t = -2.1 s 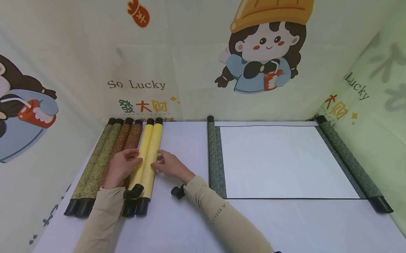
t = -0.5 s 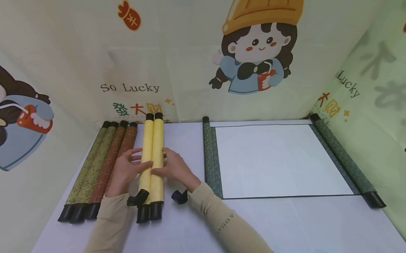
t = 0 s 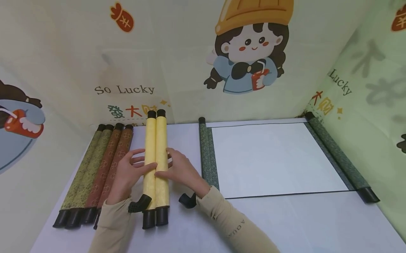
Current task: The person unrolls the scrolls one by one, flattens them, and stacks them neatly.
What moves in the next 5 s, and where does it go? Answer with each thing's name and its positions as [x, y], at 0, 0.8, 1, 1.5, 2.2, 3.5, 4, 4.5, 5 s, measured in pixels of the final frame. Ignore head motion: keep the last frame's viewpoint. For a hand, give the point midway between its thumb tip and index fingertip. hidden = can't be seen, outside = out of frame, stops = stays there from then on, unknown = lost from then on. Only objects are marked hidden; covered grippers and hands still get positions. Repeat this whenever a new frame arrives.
yellow scroll: [156, 165] [175, 163] [179, 163] [190, 163] [194, 164] [196, 161] stops
left hand: [148, 157] [168, 156] [173, 156] [185, 157] [183, 157] [178, 154] stops
right hand: [158, 162] [177, 160] [181, 160] [194, 160] [205, 157] [209, 155] [210, 156] [211, 155] [214, 155]

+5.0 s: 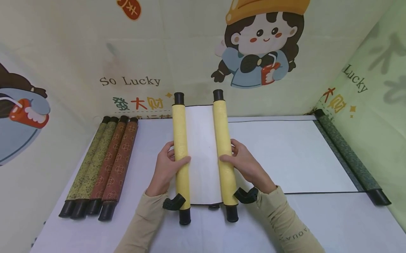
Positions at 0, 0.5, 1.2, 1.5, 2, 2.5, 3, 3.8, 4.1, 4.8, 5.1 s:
left hand: [184, 151] [182, 150] [178, 151] [176, 149] [170, 148] [166, 147] [164, 146] [162, 146] [161, 146] [158, 146] [158, 149]
right hand: [221, 151] [226, 147] [229, 145] [233, 143] [240, 139] [242, 139] [246, 136] [253, 135] stops

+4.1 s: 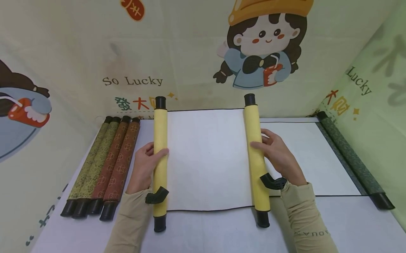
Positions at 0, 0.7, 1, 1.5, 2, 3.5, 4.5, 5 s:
left hand: [162, 146] [159, 145] [159, 149] [155, 145] [153, 147] [142, 144] [132, 144] [130, 144]
right hand: [253, 137] [255, 135] [256, 137] [260, 136] [262, 136] [269, 135] [279, 133] [282, 132]

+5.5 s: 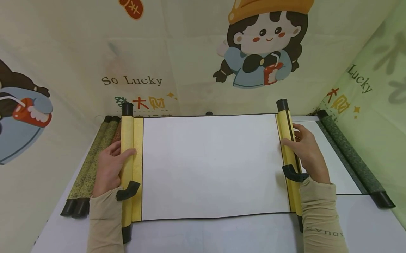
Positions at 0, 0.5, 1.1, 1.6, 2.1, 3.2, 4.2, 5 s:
yellow scroll: [212, 164] [211, 165] [211, 166] [214, 166] [228, 167] [263, 159] [273, 155] [271, 158]
left hand: [127, 145] [126, 145] [126, 145] [129, 145] [141, 142] [177, 138] [197, 135] [197, 138]
right hand: [287, 130] [290, 130] [293, 130] [296, 130] [313, 131] [344, 119] [344, 120] [335, 131]

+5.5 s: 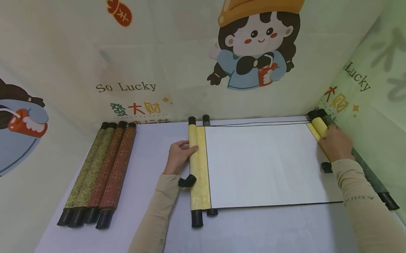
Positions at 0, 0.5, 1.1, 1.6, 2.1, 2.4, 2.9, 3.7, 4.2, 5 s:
left hand: [193, 145] [193, 147] [188, 147] [180, 148] [173, 150] [167, 151] [156, 152] [140, 151] [127, 152] [112, 153]
right hand: [331, 136] [332, 136] [324, 130] [299, 129] [278, 131] [264, 131] [239, 132] [200, 137] [177, 143] [144, 158]

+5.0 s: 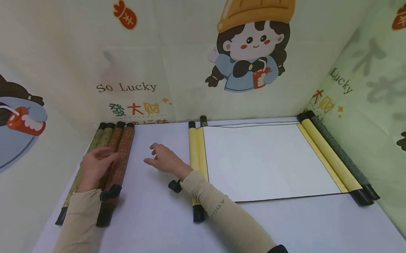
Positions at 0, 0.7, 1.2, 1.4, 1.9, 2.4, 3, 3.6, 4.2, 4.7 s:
red patterned scroll: [114, 168] [114, 168] [112, 167] [113, 168] [115, 167] [118, 166] [123, 166] [127, 161] [135, 158] [144, 156]
left hand: [113, 152] [105, 155] [109, 161] [109, 162] [110, 165] [111, 164] [117, 164] [122, 158] [129, 153] [138, 150]
right hand: [145, 156] [122, 169] [116, 171] [116, 171] [117, 170] [118, 169] [121, 172] [129, 167] [135, 164] [145, 162]

